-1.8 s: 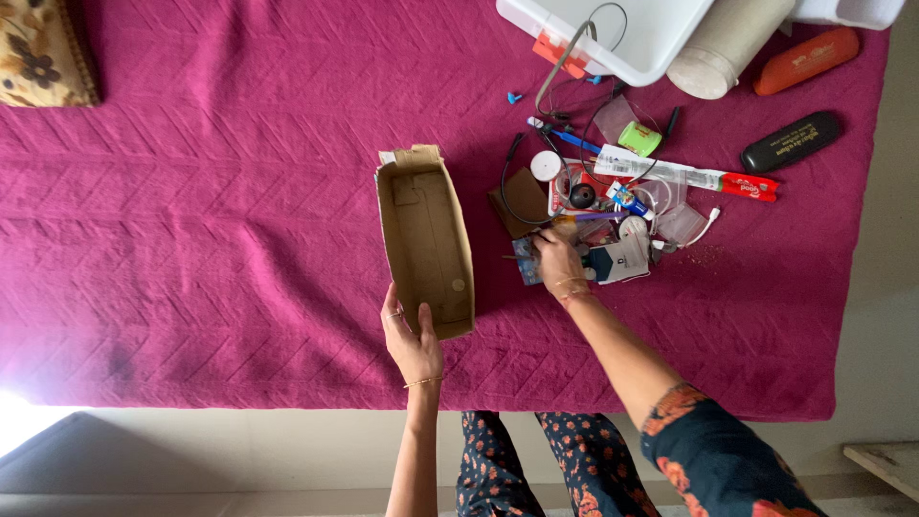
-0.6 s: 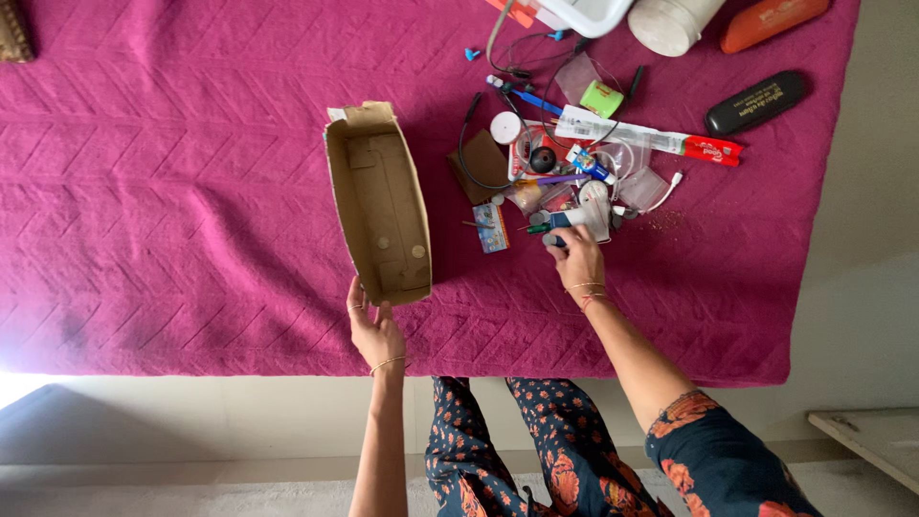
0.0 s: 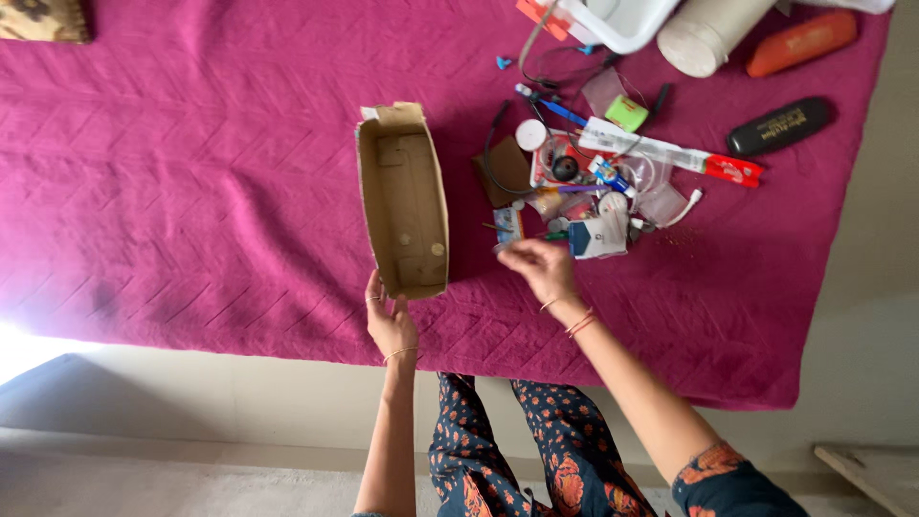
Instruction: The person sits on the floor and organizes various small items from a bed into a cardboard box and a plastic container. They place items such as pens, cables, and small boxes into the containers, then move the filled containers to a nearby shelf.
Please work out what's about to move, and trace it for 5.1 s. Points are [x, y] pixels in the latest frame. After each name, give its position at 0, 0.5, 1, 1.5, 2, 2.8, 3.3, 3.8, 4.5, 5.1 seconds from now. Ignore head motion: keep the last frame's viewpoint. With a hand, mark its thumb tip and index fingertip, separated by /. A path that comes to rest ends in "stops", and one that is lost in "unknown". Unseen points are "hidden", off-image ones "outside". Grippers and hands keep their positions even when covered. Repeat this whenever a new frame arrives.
silver coin: [501, 250] [392, 219] stops
silver coin: hidden hidden [558, 224] [448, 243] [397, 231] stops
silver coin: hidden hidden hidden hidden hidden [540, 235] [495, 226] [390, 196] stops
small green screwdriver: [556, 237] [556, 237] [556, 237] [556, 237] [556, 237] [556, 237] [556, 237] [556, 246] [426, 239] [426, 234]
left hand: [401, 300]/[375, 271] [431, 292]/[418, 257] [510, 300]/[504, 265] [460, 318]/[428, 282] [490, 319]/[467, 282] [517, 321]/[490, 284] [479, 318]/[446, 288] [530, 320]/[506, 286] [465, 323]/[423, 299] [475, 321]/[438, 291]
right hand: [504, 256]/[504, 251] [547, 230]/[553, 224] [553, 231]/[556, 222] [451, 248]/[453, 239] [555, 232]/[559, 225] [536, 241]/[542, 236] [495, 228]/[502, 224] [561, 247]/[551, 235] [425, 224]/[420, 209] [444, 243]/[429, 226]

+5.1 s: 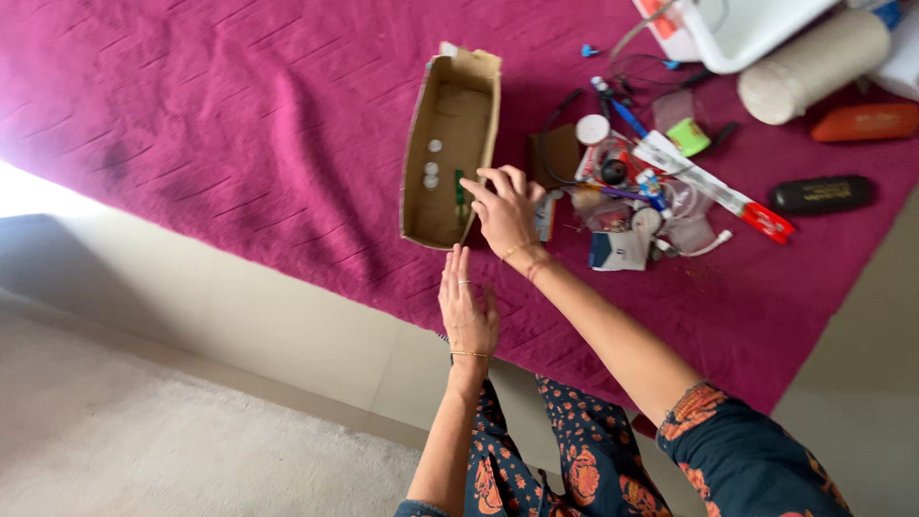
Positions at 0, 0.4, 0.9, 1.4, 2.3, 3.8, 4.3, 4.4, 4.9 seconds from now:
navy and white packet: [619, 251] [604, 252] [604, 255] [437, 195] [439, 213] stops
small light blue printed pack: [546, 218] [546, 218] [546, 218] [546, 218] [546, 218] [441, 225] stops
tiny clear zip bag: hidden hidden hidden hidden [595, 261] [595, 261] [595, 261] [601, 261] [577, 253]
left hand: [487, 288]/[461, 247] [546, 291]/[528, 248] [548, 288]/[533, 250] [456, 282]/[400, 238] [470, 291]/[425, 240] [464, 299]/[412, 245] [487, 319]/[464, 255] [512, 319]/[491, 257] [521, 312]/[496, 252]
right hand: [475, 206]/[466, 185] [602, 258]/[606, 227] [596, 258]/[599, 249] [453, 188]/[450, 171] [458, 204]/[459, 184] [460, 204]/[464, 212] [538, 235]/[553, 224] [584, 249]/[611, 250] [578, 255]/[585, 254]

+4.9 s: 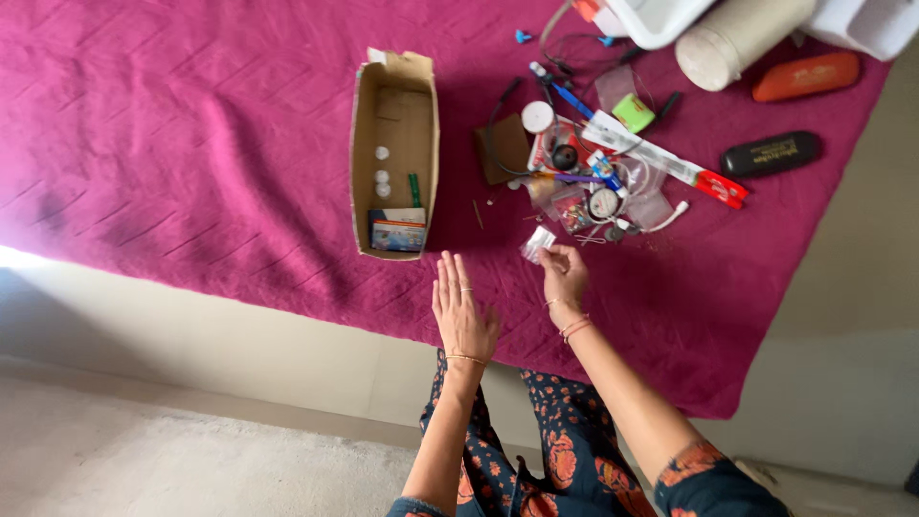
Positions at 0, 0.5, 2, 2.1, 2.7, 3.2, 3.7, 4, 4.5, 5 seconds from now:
tiny clear zip bag: [538, 244] [388, 229] [399, 239] stops
thin wooden stick: [478, 214] [478, 214] [487, 206] [486, 206] [392, 225] hidden hidden hidden hidden hidden
left hand: [488, 312]/[453, 256] [428, 303]/[378, 260] [451, 293]/[409, 242] [445, 293]/[403, 245] [413, 291]/[365, 245] [475, 295]/[445, 238] [511, 296]/[491, 239] [483, 290]/[443, 241] [437, 297]/[392, 251] [530, 307]/[516, 247]
right hand: [541, 245]/[548, 243] [408, 220]/[394, 223] [487, 212]/[486, 205] [487, 210]/[485, 207] [390, 225]/[394, 225] [505, 211]/[503, 206] [548, 218]/[547, 216] [496, 213]/[496, 203] [400, 245]/[397, 230] [582, 247]/[579, 236]

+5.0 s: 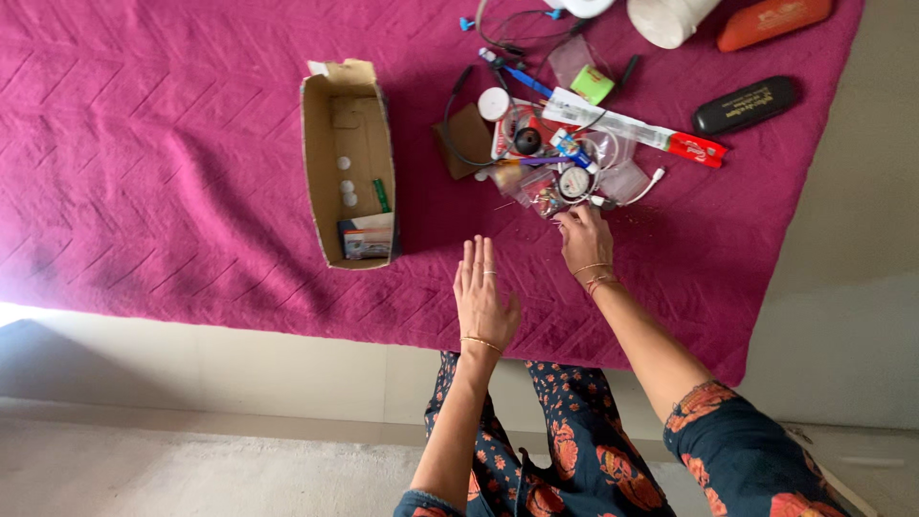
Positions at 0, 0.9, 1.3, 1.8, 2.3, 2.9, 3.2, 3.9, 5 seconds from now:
white cotton swabs: [566, 214] [450, 229] [362, 242] [375, 242] [375, 242] [375, 242] hidden hidden hidden
clear plastic pouches: [511, 180] [511, 180] [511, 180] [511, 180] [514, 178] [443, 205] [398, 230] [369, 229] [377, 247]
left hand: [508, 298]/[483, 239] [458, 294]/[398, 255] [414, 301]/[348, 272] [477, 290]/[431, 241] [486, 276]/[446, 229] [440, 243]/[429, 227] [399, 247]/[392, 233] [371, 254]/[359, 233] [464, 272]/[430, 228]
right hand: [560, 229]/[555, 219] [446, 229]/[449, 219] [361, 250]/[358, 238] [505, 208]/[506, 186] [503, 191]/[508, 177] [462, 200]/[457, 189] [435, 188]/[431, 185] [378, 224]/[376, 218] [522, 194]/[533, 181]

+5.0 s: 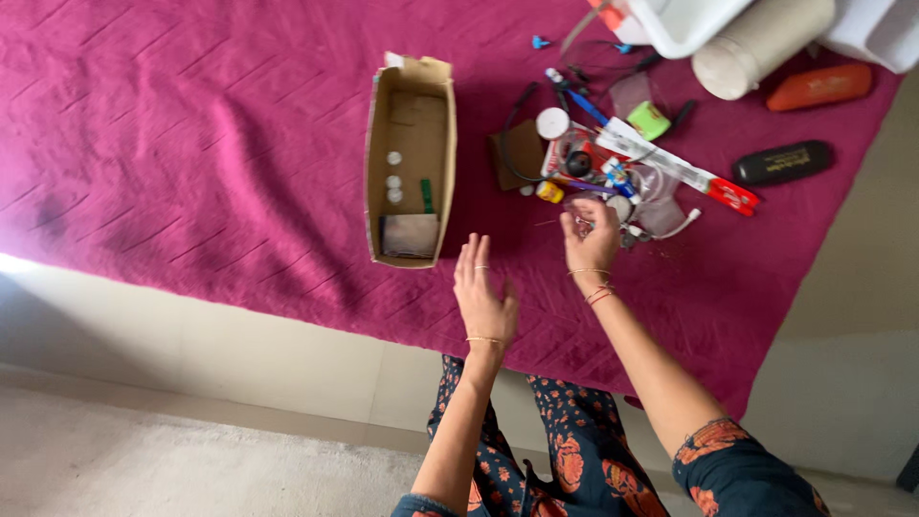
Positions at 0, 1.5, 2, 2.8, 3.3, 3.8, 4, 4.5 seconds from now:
open cardboard box: [411, 161] [411, 161] [415, 160] [445, 184] [416, 198] stops
small round white-lidded tin: [617, 210] [419, 243] [454, 253] stops
purple and amber pen: [582, 184] [582, 184] [582, 184] [566, 189] [503, 198] [437, 179] [437, 184] [441, 193]
left hand: [505, 283]/[480, 235] [459, 304]/[397, 265] [396, 257]/[374, 235] [434, 282]/[407, 262] [435, 291]/[409, 264] [419, 275]/[386, 229] stops
right hand: [565, 213]/[577, 202] [423, 224]/[411, 226] [521, 218]/[523, 206] [580, 204]/[580, 192] [503, 220]/[509, 199] [447, 202]/[447, 196] [444, 208]/[444, 204] [536, 203]/[549, 182]

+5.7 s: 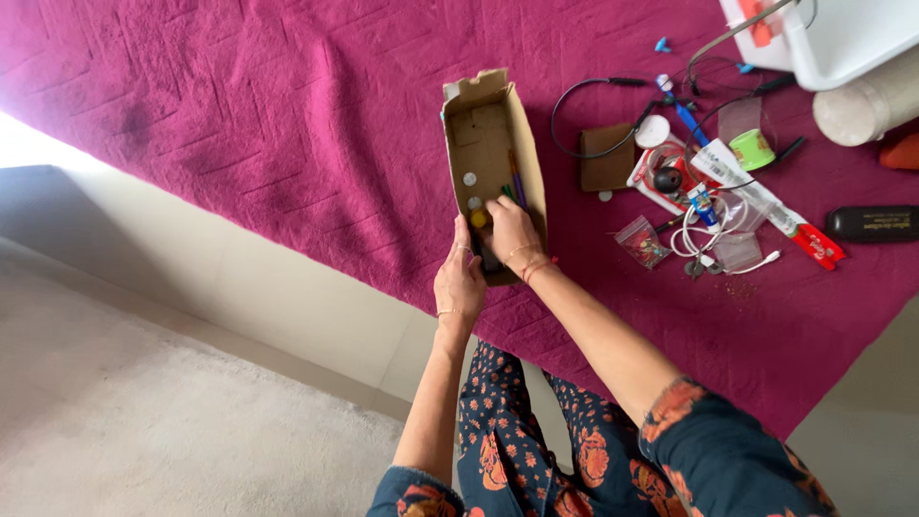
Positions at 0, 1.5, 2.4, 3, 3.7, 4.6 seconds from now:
brown leather wallet: [607, 158] [586, 175] [485, 161] stops
black ball-shaped object: [668, 180] [668, 180] [668, 180] [661, 188] [516, 207] [519, 214]
left hand: [475, 262]/[457, 214] [474, 265]/[457, 214] [475, 266]/[458, 214] [488, 269]/[465, 215] [481, 275]/[460, 216] [549, 274]/[541, 229]
right hand: [483, 228]/[485, 210] [588, 186]/[596, 191] [504, 198]/[514, 173] [644, 203]/[672, 172] [511, 222]/[518, 193] [617, 228]/[635, 214]

